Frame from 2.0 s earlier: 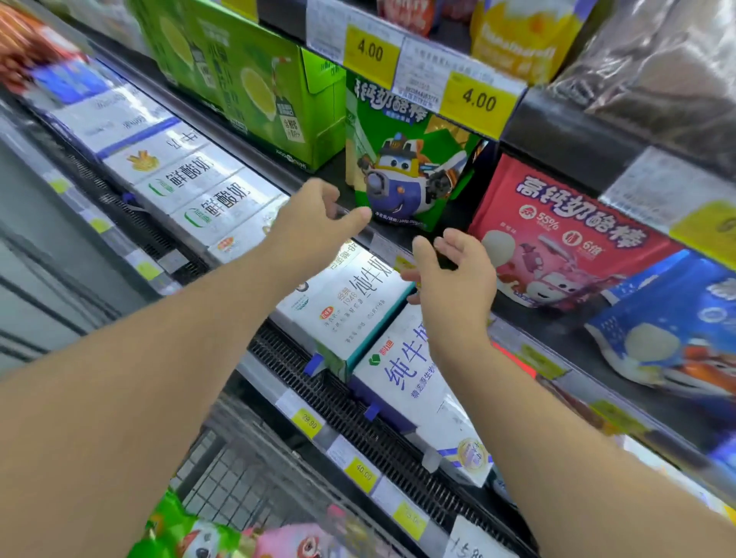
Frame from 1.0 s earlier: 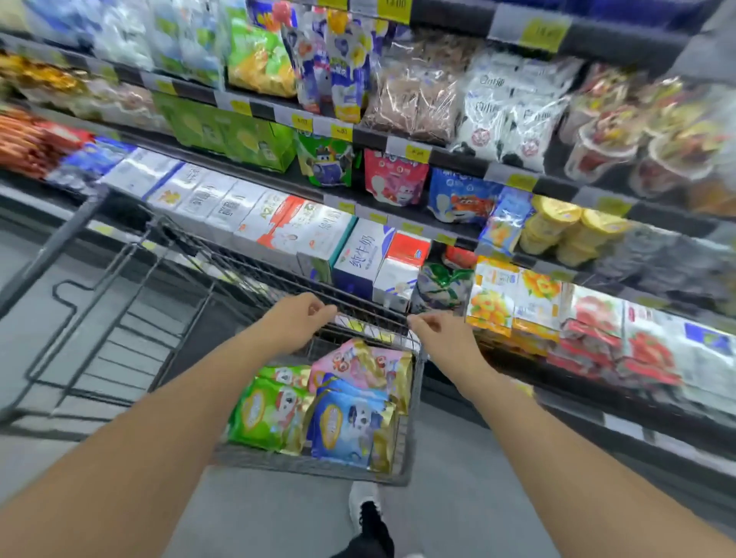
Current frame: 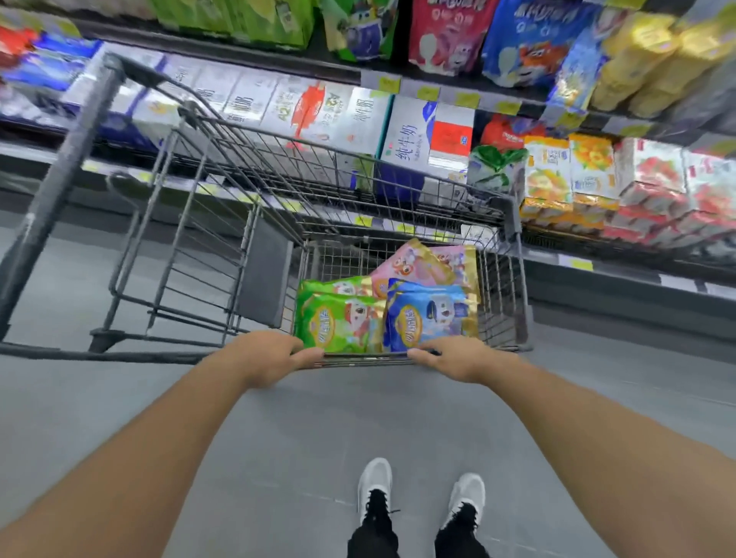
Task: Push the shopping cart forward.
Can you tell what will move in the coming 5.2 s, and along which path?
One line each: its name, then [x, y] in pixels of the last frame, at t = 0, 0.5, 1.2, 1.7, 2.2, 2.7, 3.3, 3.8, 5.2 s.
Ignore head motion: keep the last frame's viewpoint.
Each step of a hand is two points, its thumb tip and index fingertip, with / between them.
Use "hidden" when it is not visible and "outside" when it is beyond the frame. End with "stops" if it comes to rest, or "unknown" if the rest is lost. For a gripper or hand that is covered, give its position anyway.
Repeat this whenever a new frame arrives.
metal shopping cart: [301, 247] [315, 249] [407, 272] [506, 302] [621, 333] outside outside outside outside
left hand: [322, 351]/[290, 366] [335, 359]/[301, 374] [468, 396]/[411, 400] [596, 434]/[522, 437] outside/[642, 463] outside outside outside outside
right hand: [408, 352]/[418, 361] [417, 357]/[450, 373] [545, 397]/[549, 404] [675, 440]/[660, 444] outside outside outside outside outside

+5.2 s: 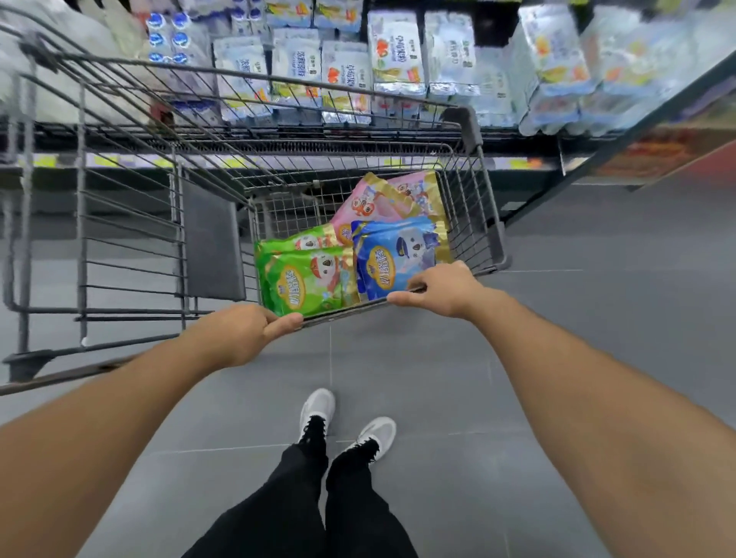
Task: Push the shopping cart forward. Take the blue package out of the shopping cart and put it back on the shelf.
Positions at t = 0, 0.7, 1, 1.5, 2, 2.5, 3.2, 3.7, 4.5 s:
metal shopping cart: [253, 213] [288, 215] [295, 210] [269, 294] stops
blue koala cheese stick pouch: [399, 259] [399, 259] [399, 259] [399, 259] [399, 259] [399, 259] [425, 265] [350, 166] [328, 172]
blue koala cheese stick pouch: [389, 227] [389, 227] [389, 227] [389, 227] [389, 227] [389, 227] [389, 227] [424, 247] [427, 246]
left hand: [301, 318]/[279, 343] [345, 316]/[309, 344] [344, 314]/[321, 323] [391, 218]/[383, 235] [410, 200]/[396, 214] [389, 225]/[373, 236] [380, 233]/[375, 242] [401, 256]/[397, 273] [422, 242]/[425, 265]
right hand: [388, 297]/[412, 302] [427, 292]/[441, 300] [429, 296]/[443, 278] [500, 197]/[501, 197] [490, 173]/[484, 175] [439, 217]/[432, 205] [447, 256]/[438, 243] [382, 165]/[375, 156] [364, 171]/[356, 162]

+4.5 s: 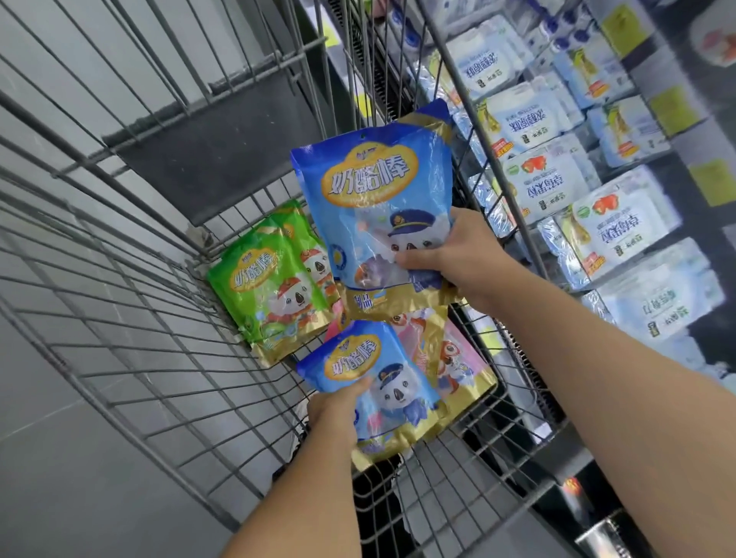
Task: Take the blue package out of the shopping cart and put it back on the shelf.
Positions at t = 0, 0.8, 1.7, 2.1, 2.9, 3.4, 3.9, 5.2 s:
blue koala cheese stick pouch: [377, 213] [374, 218] outside outside outside outside outside outside
blue koala cheese stick pouch: [374, 389] [382, 375] [682, 166] outside hidden hidden outside outside
left hand: [374, 380]/[352, 396] [388, 380]/[373, 376] [577, 212]/[533, 149] [703, 279]/outside unknown
right hand: [394, 261]/[405, 243] [389, 261]/[397, 245] outside outside outside outside outside outside

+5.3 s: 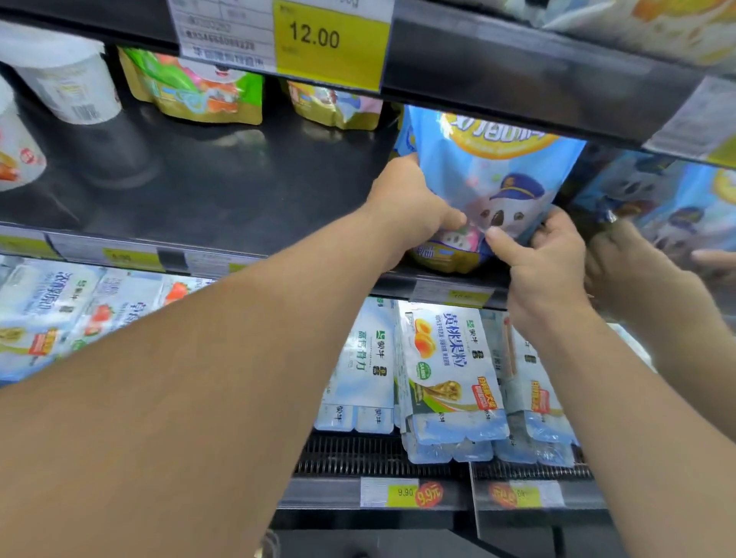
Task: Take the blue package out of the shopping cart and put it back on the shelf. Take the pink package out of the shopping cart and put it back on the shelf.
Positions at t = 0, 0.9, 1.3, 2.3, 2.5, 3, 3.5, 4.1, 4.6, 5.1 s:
blue koala cheese stick pouch: [481, 182] [487, 178] [486, 176] [449, 187] stops
left hand: [459, 228]/[449, 189] [465, 211]/[450, 163] [434, 236]/[418, 197] outside outside outside outside outside outside outside
right hand: [484, 236]/[513, 206] [483, 234]/[511, 201] [486, 236]/[509, 205] outside outside outside outside outside outside outside

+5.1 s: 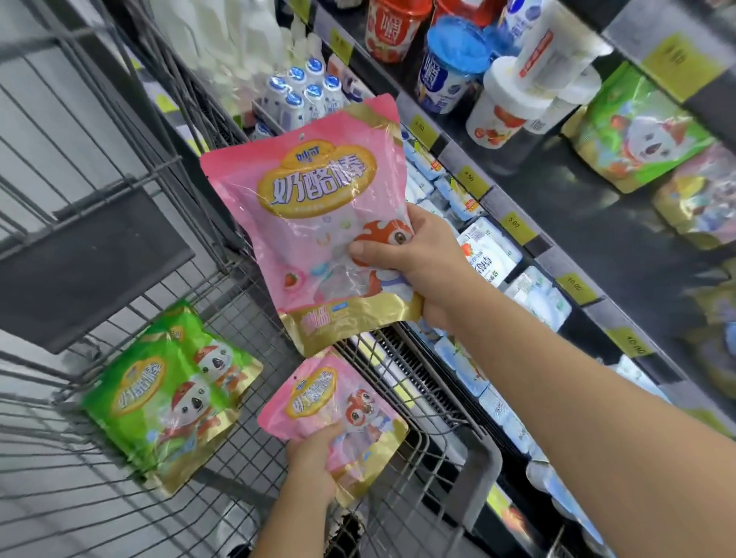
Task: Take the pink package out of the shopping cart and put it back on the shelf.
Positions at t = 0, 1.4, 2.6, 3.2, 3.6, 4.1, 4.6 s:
pink cheese stick pouch: [322, 224] [672, 280] [688, 227] [688, 235] [695, 233] outside hidden
pink cheese stick pouch: [336, 422] [514, 226] [577, 219] [596, 222] [590, 214] [650, 231] [692, 238]
left hand: [351, 430]/[330, 431] [482, 248]/[487, 224] [557, 240]/[557, 220] [568, 242]/[573, 224] [563, 234]/[566, 213] [631, 239]/[637, 212] [674, 234]/[667, 197]
right hand: [349, 258]/[362, 224] [658, 305]/[659, 289] [659, 264]/[686, 238] [698, 272]/[713, 251] [682, 272]/[706, 267] [637, 261]/[670, 250] [700, 248]/outside

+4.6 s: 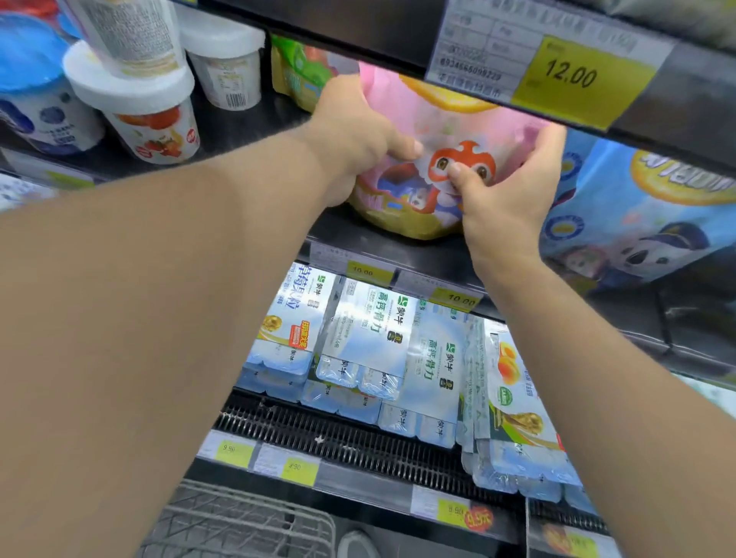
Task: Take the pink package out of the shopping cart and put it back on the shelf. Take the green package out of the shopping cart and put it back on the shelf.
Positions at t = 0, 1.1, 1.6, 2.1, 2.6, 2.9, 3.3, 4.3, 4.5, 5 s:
green koala cheese stick pouch: hidden hidden hidden outside outside outside outside [142, 547] stops
left hand: [418, 160]/[395, 117] [389, 225]/[366, 180] [360, 221]/[315, 170] outside outside outside outside outside outside outside
right hand: [449, 162]/[506, 131] [427, 227]/[478, 199] [430, 229]/[495, 206] outside outside outside outside outside stops

